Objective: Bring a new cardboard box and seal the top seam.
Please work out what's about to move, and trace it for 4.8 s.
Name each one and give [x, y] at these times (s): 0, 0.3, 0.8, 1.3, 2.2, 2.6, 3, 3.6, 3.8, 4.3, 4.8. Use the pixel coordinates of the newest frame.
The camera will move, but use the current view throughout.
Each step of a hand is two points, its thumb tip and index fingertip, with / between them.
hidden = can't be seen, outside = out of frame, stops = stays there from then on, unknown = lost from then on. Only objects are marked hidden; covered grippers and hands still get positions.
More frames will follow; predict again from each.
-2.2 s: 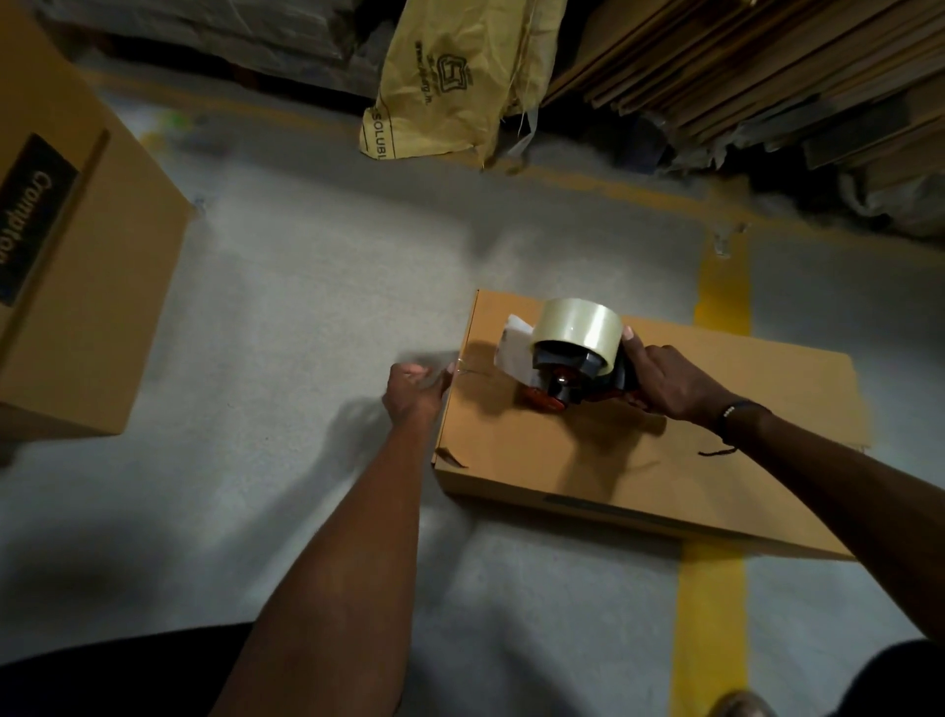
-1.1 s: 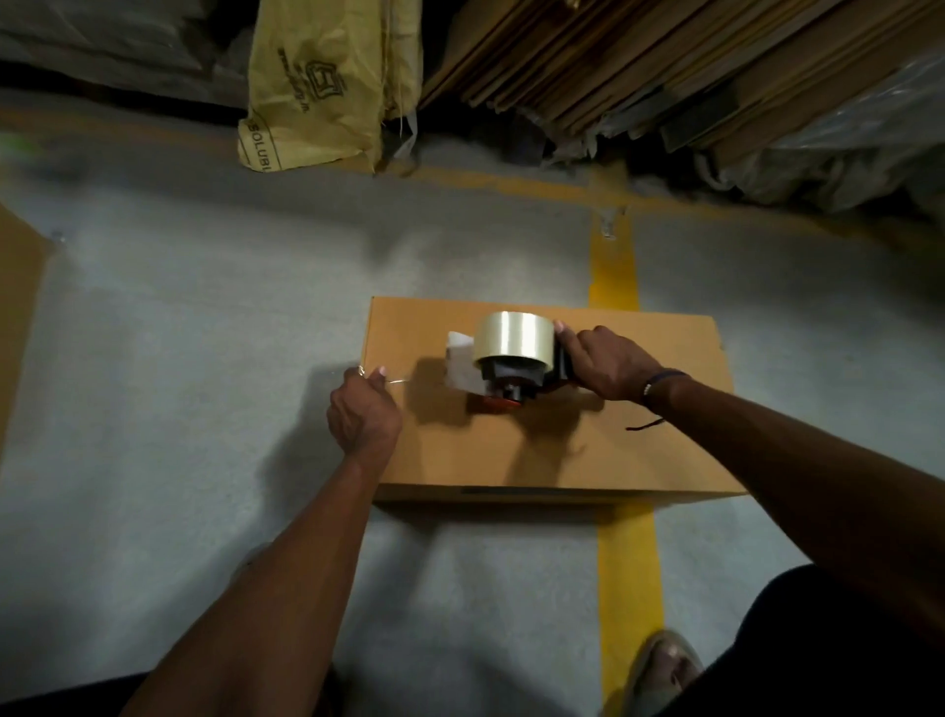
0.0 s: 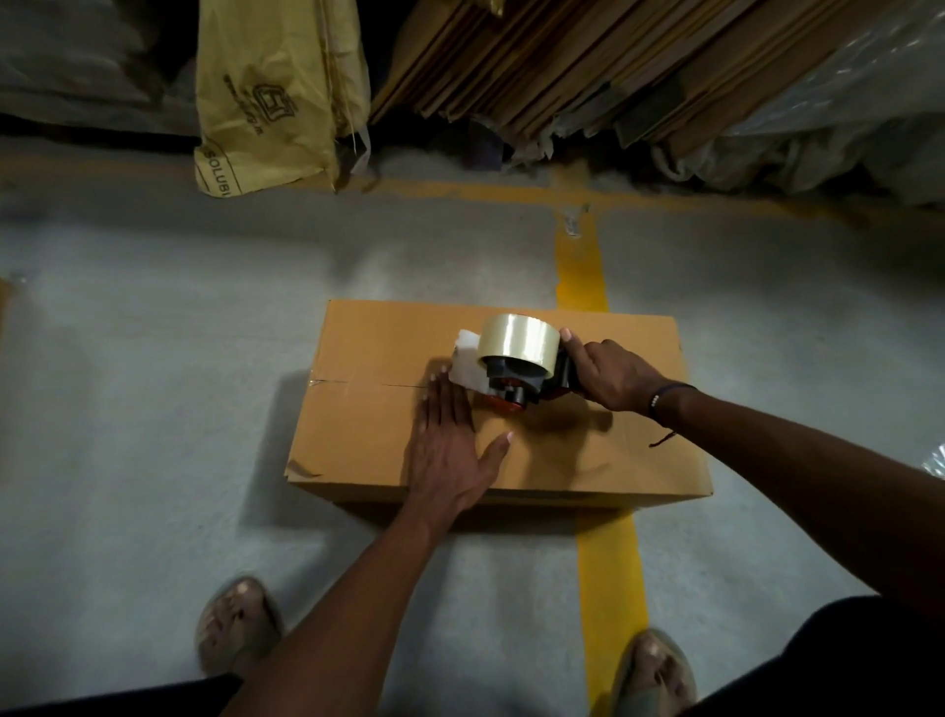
red tape dispenser with clear tape roll: [515, 365] [525, 366] [638, 369] [634, 370] [646, 379] [649, 378] [664, 384] [660, 388] [668, 387] [659, 384] [666, 379]
left hand: [509, 433]/[453, 376] [508, 434]/[454, 373] [548, 435]/[499, 373] [644, 440]/[581, 372] [558, 433]/[506, 365] [641, 451]/[594, 375] [630, 453]/[606, 386] [658, 350]/[641, 383] [705, 345]/[616, 364] [677, 343]/[611, 353] [691, 340]/[625, 362]
right hand: [563, 336]/[579, 381] [573, 336]/[595, 376] [683, 337]/[694, 379] [684, 337]/[703, 386] [699, 359]/[701, 395] [698, 350]/[703, 404] [713, 353]/[728, 405] [700, 353]/[711, 404] [698, 347]/[714, 402] [694, 344]/[714, 396] [700, 343]/[717, 388]

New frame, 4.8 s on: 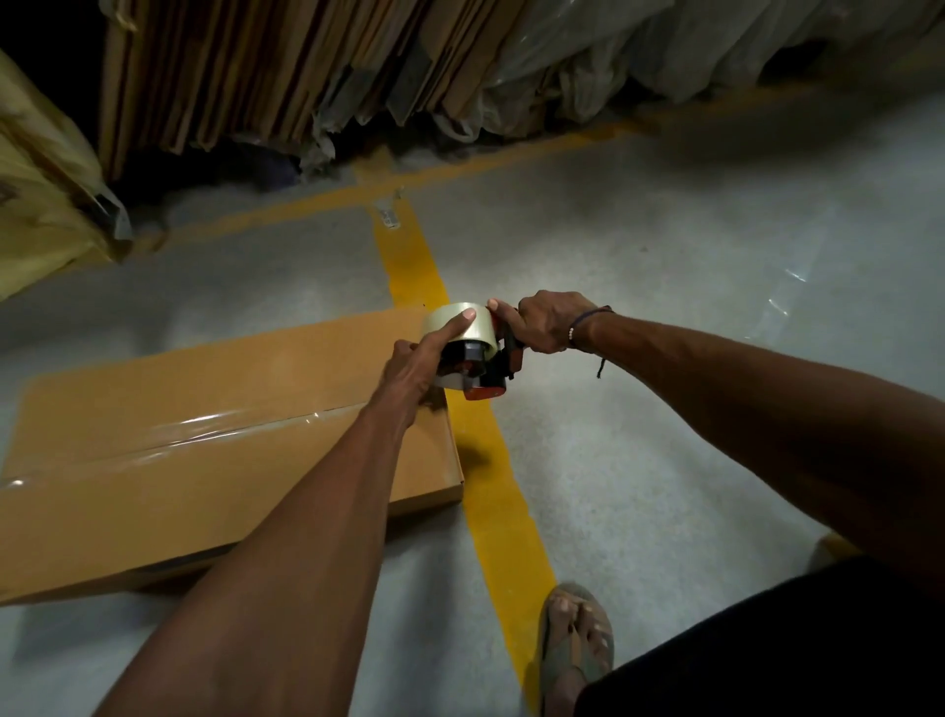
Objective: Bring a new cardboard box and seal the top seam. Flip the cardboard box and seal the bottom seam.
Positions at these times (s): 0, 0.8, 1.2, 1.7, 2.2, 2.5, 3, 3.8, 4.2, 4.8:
red tape dispenser with clear tape roll: [472, 352] [503, 377] [496, 399] [489, 411] stops
left hand: [465, 311]/[440, 346] [418, 436]/[393, 391] [418, 434]/[392, 389] [418, 434]/[392, 390] [417, 450]/[395, 391] [407, 449]/[393, 401] [334, 463]/[313, 397] [166, 487]/[132, 438] [95, 499]/[37, 462] [291, 528]/[224, 517]
right hand: [488, 307]/[526, 343] [512, 416]/[525, 429] [499, 446]/[512, 450] [495, 394]/[504, 370] [413, 380]/[438, 382] [397, 372]/[403, 349] [314, 421]/[322, 389] [161, 483]/[179, 427] [242, 474]/[234, 417] [285, 391]/[283, 353]

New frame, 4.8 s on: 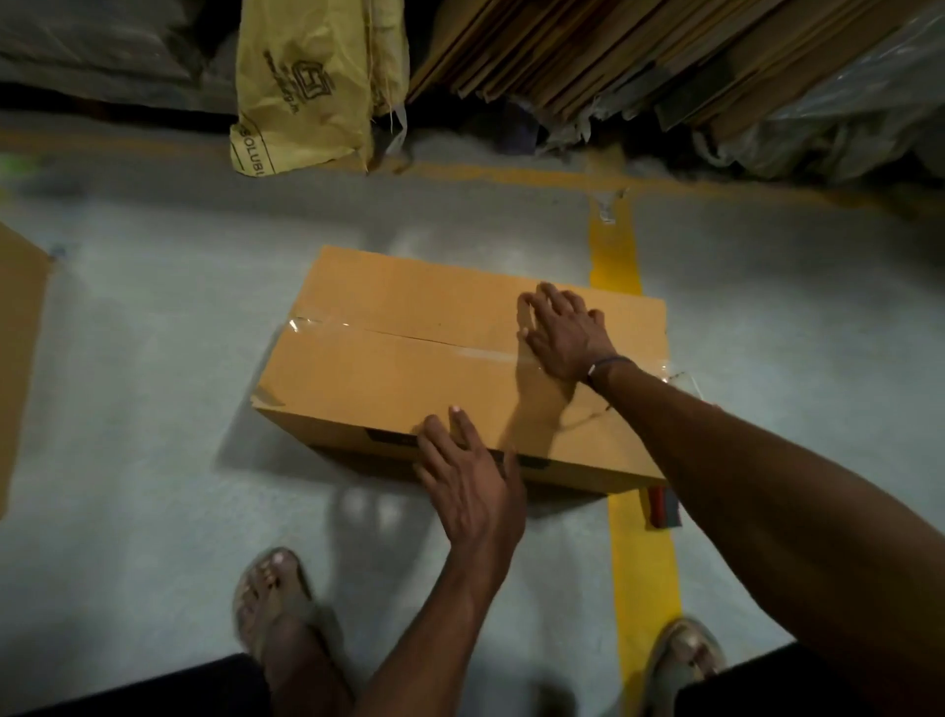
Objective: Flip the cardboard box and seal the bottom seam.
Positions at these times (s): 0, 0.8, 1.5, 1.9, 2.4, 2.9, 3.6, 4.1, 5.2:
brown cardboard box: [472, 362] [509, 337] [569, 327] stops
red tape dispenser with clear tape roll: [664, 503] [664, 503] [702, 444] [693, 436] [873, 377] outside hidden outside [619, 464]
left hand: [512, 449]/[455, 416] [497, 393]/[442, 340] [615, 440]/[605, 395] [613, 442]/[604, 398] [609, 431]/[605, 404] [724, 553]/[727, 596] [649, 663]/[767, 679] [645, 661]/[677, 689] [452, 464]/[457, 491]
right hand: [526, 330]/[529, 297] [580, 384]/[606, 338] [711, 459]/[729, 482] [699, 445]/[706, 489] [915, 380]/[817, 448] outside/[921, 607] outside/[903, 675] [926, 704]/[934, 702] [685, 435]/[693, 467]

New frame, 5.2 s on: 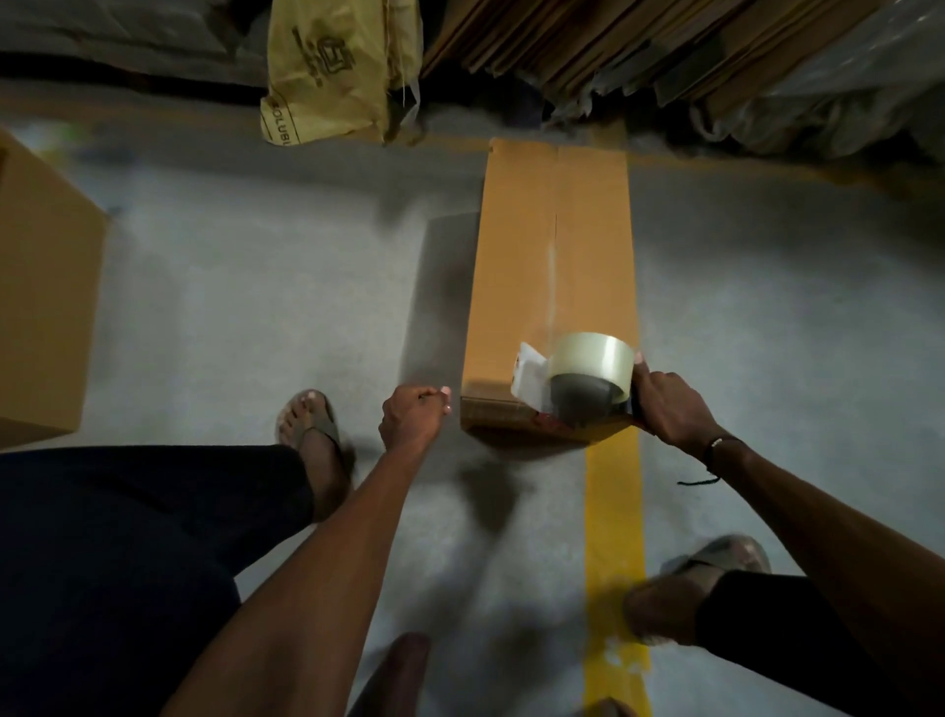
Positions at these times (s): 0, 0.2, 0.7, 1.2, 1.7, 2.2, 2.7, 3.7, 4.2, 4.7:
red tape dispenser with clear tape roll: [580, 384] [576, 386] [574, 389] [599, 391] [693, 394] [700, 393] [709, 387] [701, 388] [667, 402] [691, 406]
left hand: [446, 386]/[450, 408] [451, 389]/[453, 410] [449, 382]/[451, 398] [496, 383]/[465, 388] [506, 392]/[504, 366] [620, 369]/[631, 383] [695, 351]/[652, 383] [635, 386]/[625, 379] stops
right hand: [639, 366]/[650, 398] [630, 355]/[637, 396] [623, 360]/[630, 417] [652, 374]/[648, 355] [753, 369]/[732, 392] [750, 362]/[728, 390] [726, 365]/[735, 408] [696, 420]/[699, 445] [653, 455]/[656, 457] [634, 403]/[626, 409]

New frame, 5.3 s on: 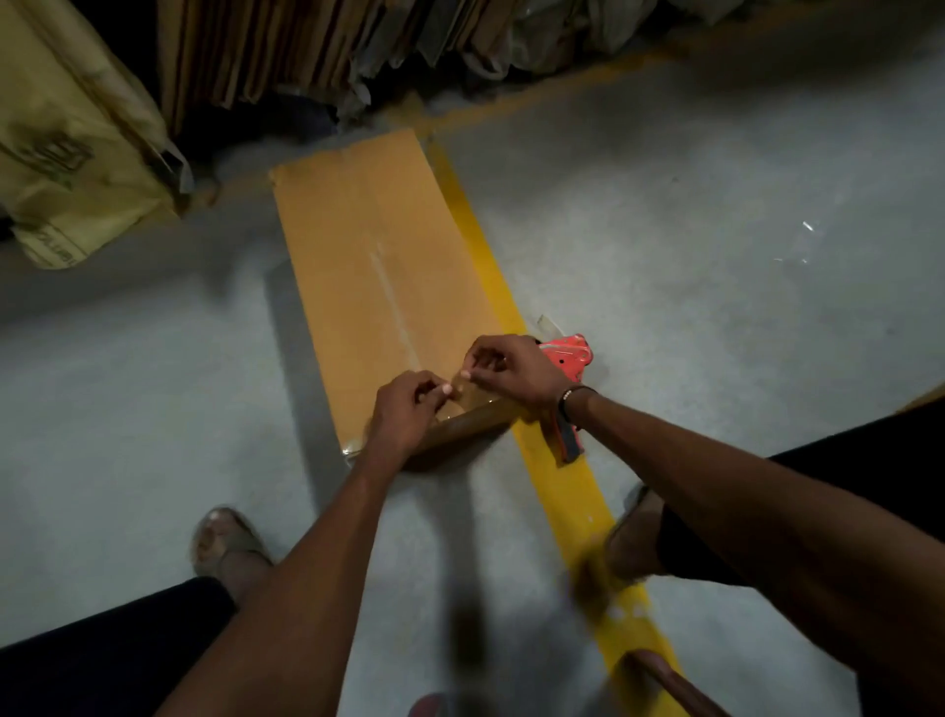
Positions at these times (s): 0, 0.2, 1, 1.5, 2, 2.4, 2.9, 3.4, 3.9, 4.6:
left hand: [446, 391]/[449, 395] [449, 421]/[443, 409] [441, 428]/[434, 393] [356, 464]/[349, 416] [322, 475]/[347, 432] [353, 463]/[349, 423] [335, 477]/[346, 428] [419, 414]/[313, 406] [395, 425]/[354, 432] [378, 425]/[350, 414]
right hand: [468, 374]/[471, 371] [461, 406]/[459, 394] [485, 410]/[463, 384] [523, 404]/[494, 369] [533, 412]/[493, 366] [516, 391]/[495, 364] [523, 401]/[489, 366] [463, 420]/[509, 331] [456, 399]/[508, 350] [457, 431]/[516, 334]

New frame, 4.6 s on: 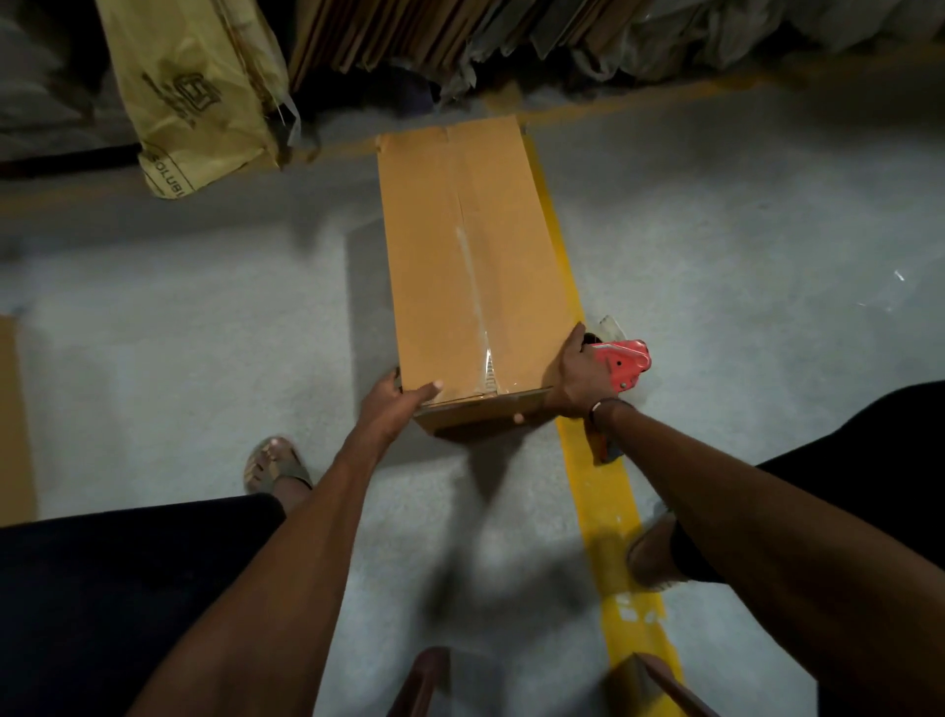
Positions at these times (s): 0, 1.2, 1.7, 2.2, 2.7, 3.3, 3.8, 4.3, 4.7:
brown cardboard box: [477, 266] [477, 266] [474, 265] [417, 325] [407, 318] [402, 299] [445, 313] [497, 306] [495, 274]
left hand: [444, 386]/[416, 373] [464, 388]/[408, 371] [429, 394]/[420, 377] [464, 424]/[458, 447] [302, 349]/[251, 369] [326, 363]/[261, 348] [426, 428]/[372, 423] [425, 409]/[421, 409] [458, 407]/[446, 382]
right hand: [515, 406]/[586, 327] [510, 382]/[574, 324] [544, 381]/[576, 331] [552, 354]/[580, 311] [484, 376]/[571, 323] [521, 291]/[554, 275] [459, 396]/[499, 346] [526, 436]/[538, 408] [577, 376]/[595, 368]

